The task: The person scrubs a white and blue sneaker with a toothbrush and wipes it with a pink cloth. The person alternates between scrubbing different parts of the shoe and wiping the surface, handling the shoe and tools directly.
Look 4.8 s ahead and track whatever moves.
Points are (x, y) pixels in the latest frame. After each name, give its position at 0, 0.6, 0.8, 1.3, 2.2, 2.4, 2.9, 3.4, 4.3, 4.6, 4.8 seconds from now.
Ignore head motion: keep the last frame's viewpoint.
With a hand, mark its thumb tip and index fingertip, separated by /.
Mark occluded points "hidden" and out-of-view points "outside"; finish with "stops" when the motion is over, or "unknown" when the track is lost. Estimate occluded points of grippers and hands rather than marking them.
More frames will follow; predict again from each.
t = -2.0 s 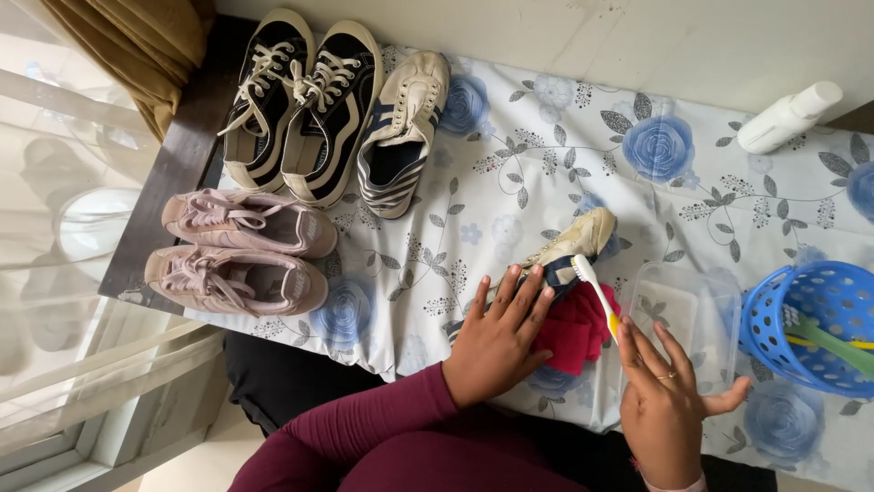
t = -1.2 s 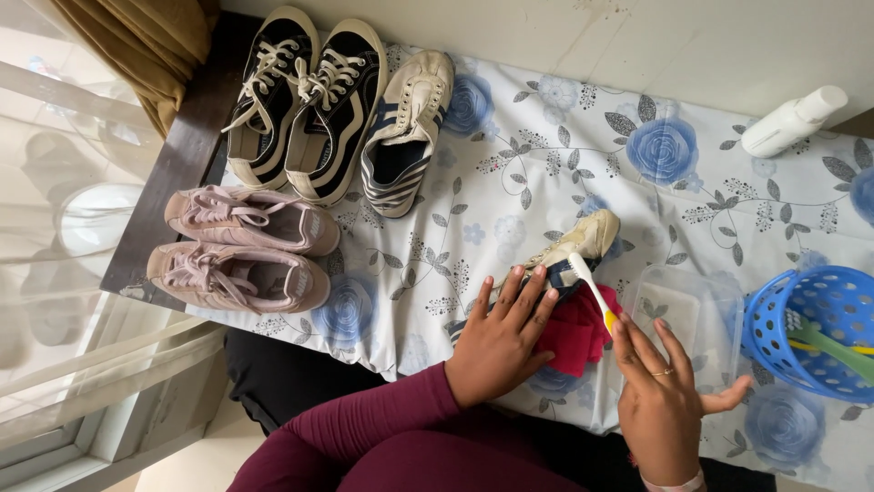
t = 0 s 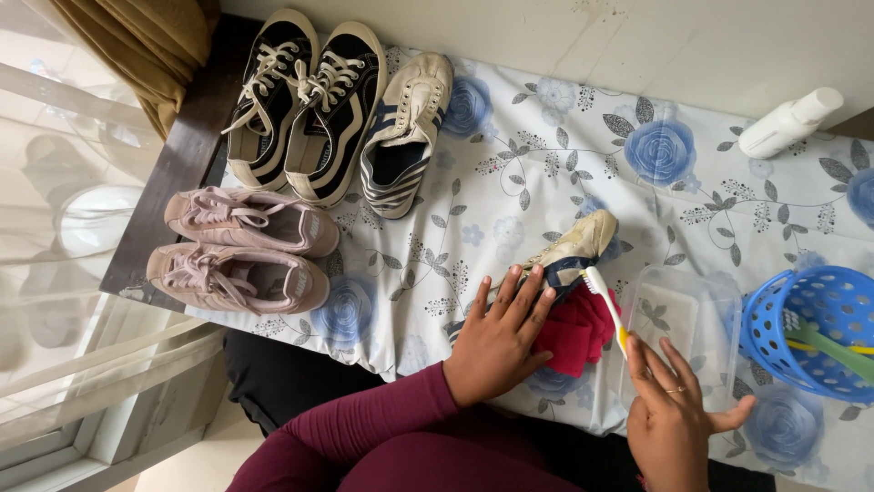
white and yellow toothbrush: (620, 329) (615, 333) (616, 332) (612, 316) (583, 315) (581, 313) (600, 322) (610, 316) (600, 312) (593, 305) (586, 305)
right hand: (649, 397)/(625, 342) (647, 397)/(621, 344) (650, 397)/(624, 343) (644, 375)/(618, 330) (624, 368)/(590, 324) (618, 367)/(589, 322) (627, 385)/(607, 333) (644, 377)/(619, 325) (638, 376)/(609, 323) (627, 360)/(603, 313) (625, 360)/(594, 316)

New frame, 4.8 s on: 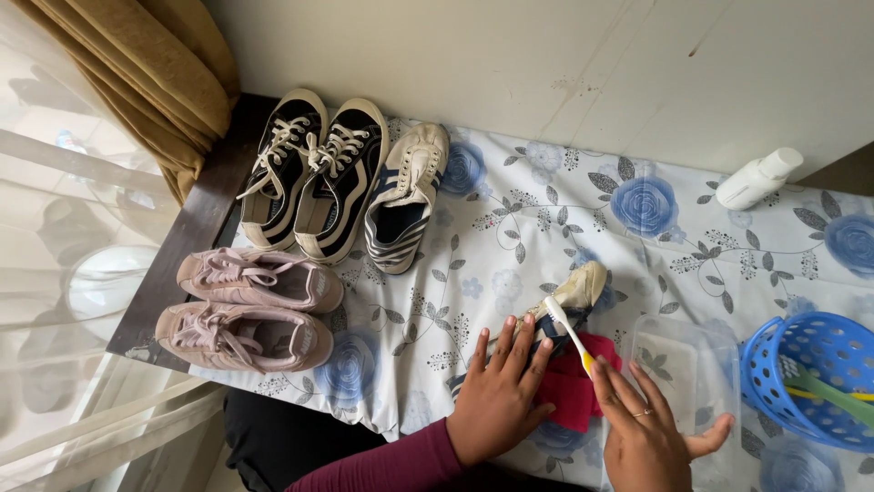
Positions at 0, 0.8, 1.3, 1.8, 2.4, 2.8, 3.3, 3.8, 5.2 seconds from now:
white and yellow toothbrush: (584, 355) (591, 368) (592, 373) (587, 384) (579, 394) (579, 396) (583, 390) (593, 385) (590, 372)
left hand: (554, 406)/(552, 340) (557, 407)/(552, 341) (555, 405)/(551, 339) (560, 410)/(544, 335) (556, 408)/(539, 329) (558, 408)/(536, 329) (553, 405)/(534, 326) (555, 407)/(536, 329) (560, 408)/(525, 327)
right hand: (627, 411)/(593, 367) (594, 428)/(612, 367) (612, 427)/(606, 377) (612, 438)/(593, 395) (603, 446)/(586, 404) (600, 448)/(585, 403) (605, 446)/(589, 400) (628, 444)/(600, 397) (626, 433)/(596, 381)

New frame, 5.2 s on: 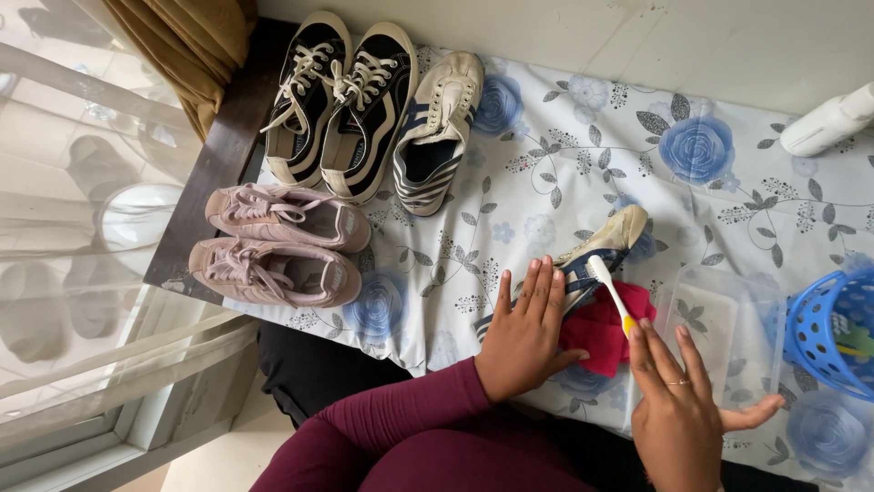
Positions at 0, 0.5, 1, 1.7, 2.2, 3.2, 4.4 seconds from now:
white and yellow toothbrush: (627, 320) (608, 325) (601, 331) (615, 311) (608, 312) (614, 329) (620, 317)
right hand: (659, 381)/(634, 329) (647, 384)/(615, 333) (633, 383)/(606, 339) (652, 375)/(620, 324) (640, 368)/(613, 321) (641, 381)/(619, 340) (641, 379)/(625, 324)

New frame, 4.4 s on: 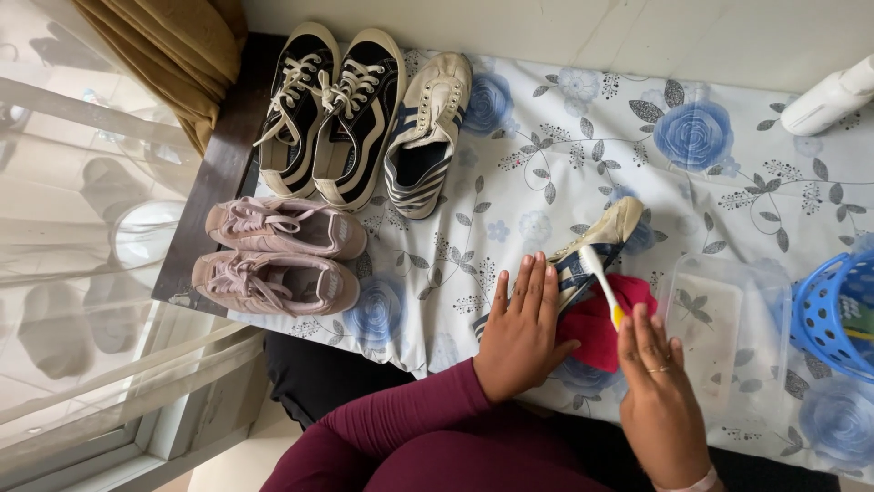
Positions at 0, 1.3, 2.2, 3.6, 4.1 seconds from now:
white and yellow toothbrush: (616, 312) (604, 293) (603, 304) (704, 341) (685, 341)
right hand: (640, 374)/(621, 319) (633, 358)/(609, 299) (632, 361)/(608, 312) (700, 404)/(712, 353) (668, 389)/(686, 347)

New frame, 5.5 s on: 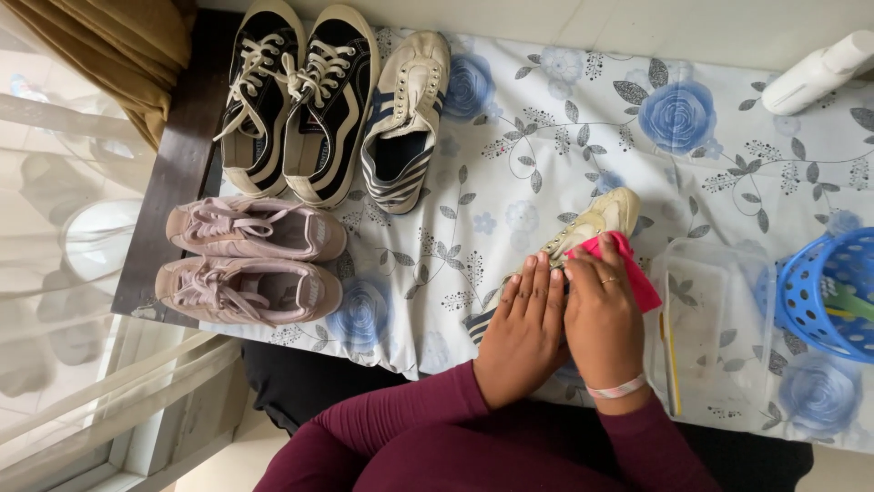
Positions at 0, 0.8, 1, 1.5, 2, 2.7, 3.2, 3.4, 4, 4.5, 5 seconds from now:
white and blue sneaker without laces: (557, 265) (557, 266) (557, 265) (558, 266) (560, 269) (573, 276) (590, 291) (581, 285) (566, 283) (555, 279) (558, 282)
pink cloth: (617, 273) (611, 264) (608, 262) (596, 287) (607, 283) (626, 306) stops
left hand: (571, 333)/(557, 272) (567, 347)/(550, 268) (571, 345)/(549, 267) (551, 313)/(548, 268) (574, 334)/(557, 274) (583, 385)/(574, 290) (561, 365)/(570, 297) (569, 375)/(569, 311) (549, 364)/(565, 312) (551, 354)/(554, 298) (571, 352)/(570, 310)
right hand: (572, 270)/(568, 265) (588, 276)/(578, 259) (593, 270)/(573, 270) (575, 302)/(565, 297) (604, 294)/(584, 297) (595, 356)/(608, 319) (554, 356)/(621, 309) (566, 347)/(613, 301) (536, 354)/(604, 306) (552, 366)/(609, 300) (575, 364)/(613, 313)

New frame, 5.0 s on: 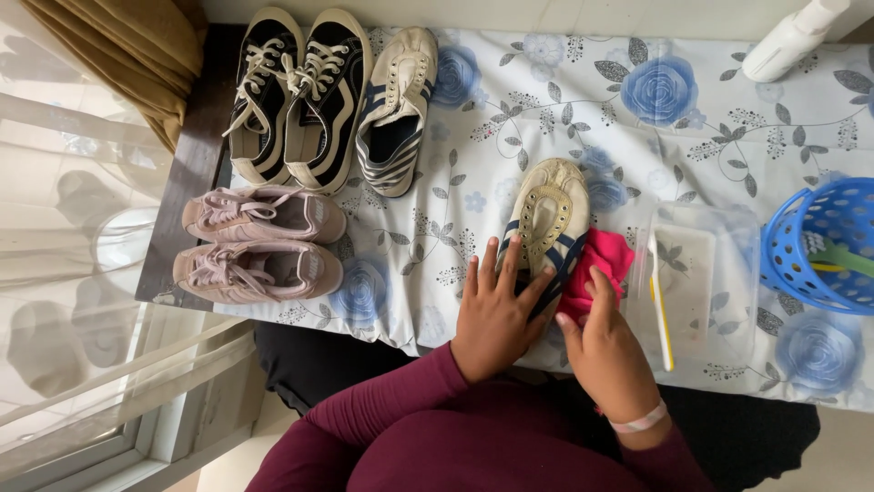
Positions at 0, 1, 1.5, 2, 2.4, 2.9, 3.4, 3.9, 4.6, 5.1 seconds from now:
white and yellow toothbrush: (660, 301) (667, 300) (653, 312) (665, 300) (659, 305) (667, 296) (669, 303) (600, 284) (636, 256) (593, 237)
left hand: (554, 308)/(552, 268) (643, 349)/(642, 283) (646, 344)/(645, 284) (644, 351)/(642, 283) (640, 346)/(642, 286) (637, 347)/(641, 285) (632, 349)/(640, 286) (584, 321)/(579, 255) (555, 322)/(558, 259) (557, 327)/(560, 260)
right hand: (559, 320)/(592, 268) (664, 330)/(673, 297) (652, 343)/(658, 304) (662, 330)/(665, 288) (657, 334)/(657, 295) (665, 332)/(667, 285) (666, 330)/(663, 289) (596, 322)/(605, 280) (644, 298)/(645, 248) (611, 286)/(598, 234)

